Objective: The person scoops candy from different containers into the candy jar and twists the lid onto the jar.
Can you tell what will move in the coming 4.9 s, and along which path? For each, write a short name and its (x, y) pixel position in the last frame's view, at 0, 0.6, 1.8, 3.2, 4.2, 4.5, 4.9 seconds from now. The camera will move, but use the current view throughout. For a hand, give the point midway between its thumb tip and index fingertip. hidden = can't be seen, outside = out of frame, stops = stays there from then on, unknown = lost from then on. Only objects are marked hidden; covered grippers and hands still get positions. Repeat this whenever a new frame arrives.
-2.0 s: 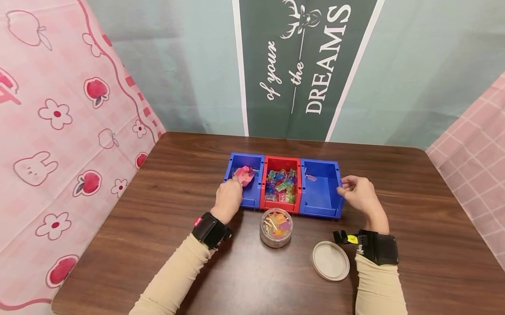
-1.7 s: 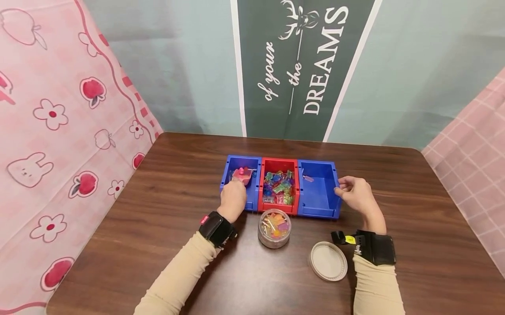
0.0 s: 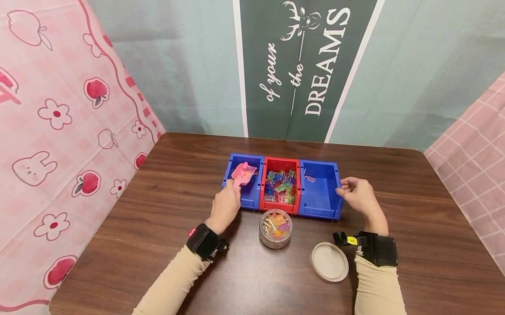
pink plastic scoop: (243, 175) (241, 178) (251, 197) (257, 214) (251, 213) (236, 195) (232, 190)
left hand: (240, 187) (238, 190) (240, 208) (245, 218) (235, 217) (224, 204) (225, 201)

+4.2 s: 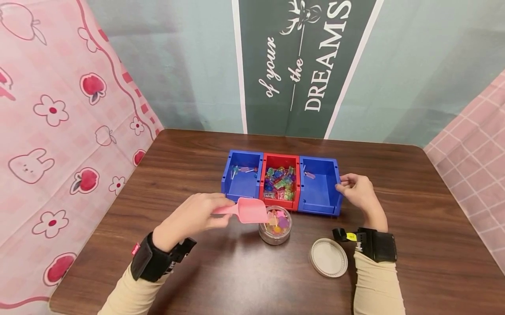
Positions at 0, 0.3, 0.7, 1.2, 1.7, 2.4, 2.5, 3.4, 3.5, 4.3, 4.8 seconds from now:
pink plastic scoop: (250, 211) (235, 192) (231, 187) (236, 187) (239, 178) (240, 178) (238, 181) (239, 177) (238, 173) stops
left hand: (235, 215) (223, 201) (224, 198) (236, 195) (240, 187) (239, 186) (238, 189) (239, 184) (238, 184) (241, 182) (241, 181)

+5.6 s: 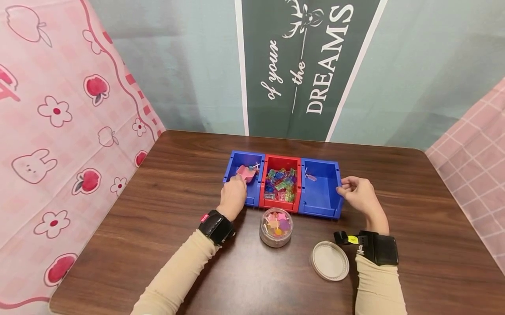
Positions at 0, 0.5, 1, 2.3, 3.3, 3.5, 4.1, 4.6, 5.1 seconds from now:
pink plastic scoop: (245, 174) (248, 173) (248, 172) (248, 169) (248, 168) (248, 167) (247, 171) (245, 175) (245, 184)
left hand: (246, 182) (250, 181) (248, 182) (246, 181) (247, 182) (247, 182) (245, 185) (240, 187) (235, 197)

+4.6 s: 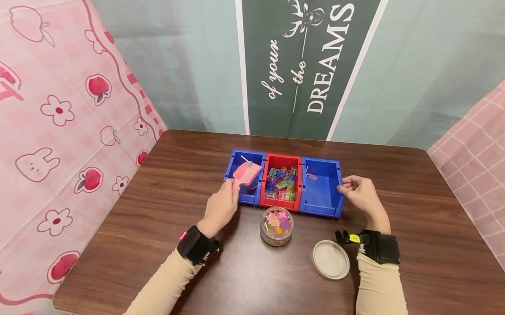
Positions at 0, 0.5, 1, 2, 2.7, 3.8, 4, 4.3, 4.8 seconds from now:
pink plastic scoop: (246, 174) (246, 183) (251, 204) (260, 219) (259, 218) (239, 189) (241, 188) (244, 187) (246, 186)
left hand: (241, 186) (236, 195) (236, 212) (248, 219) (247, 219) (229, 194) (231, 189) (237, 185) (242, 182)

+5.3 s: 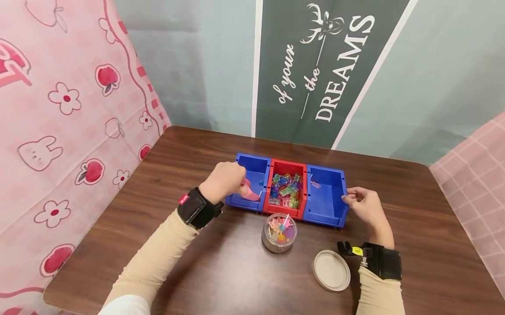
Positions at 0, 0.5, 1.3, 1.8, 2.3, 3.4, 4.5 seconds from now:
pink plastic scoop: (249, 192) (251, 192) (257, 192) (254, 186) (255, 178) (251, 177) (247, 176)
left hand: (244, 187) (255, 185) (258, 197) (256, 193) (257, 186) (252, 187) (251, 186)

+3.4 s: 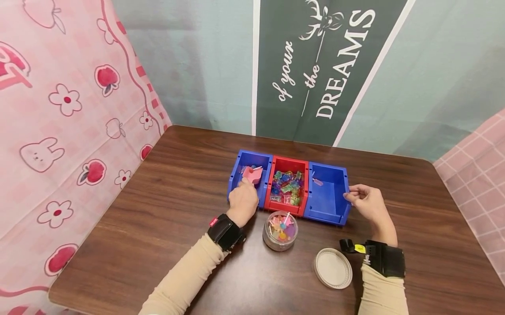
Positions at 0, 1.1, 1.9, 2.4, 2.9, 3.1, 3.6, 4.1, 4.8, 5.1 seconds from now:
left hand: (253, 186) (251, 185) (252, 184) (251, 184) (251, 183) (251, 184) (250, 185) (249, 188) (243, 190) (239, 193)

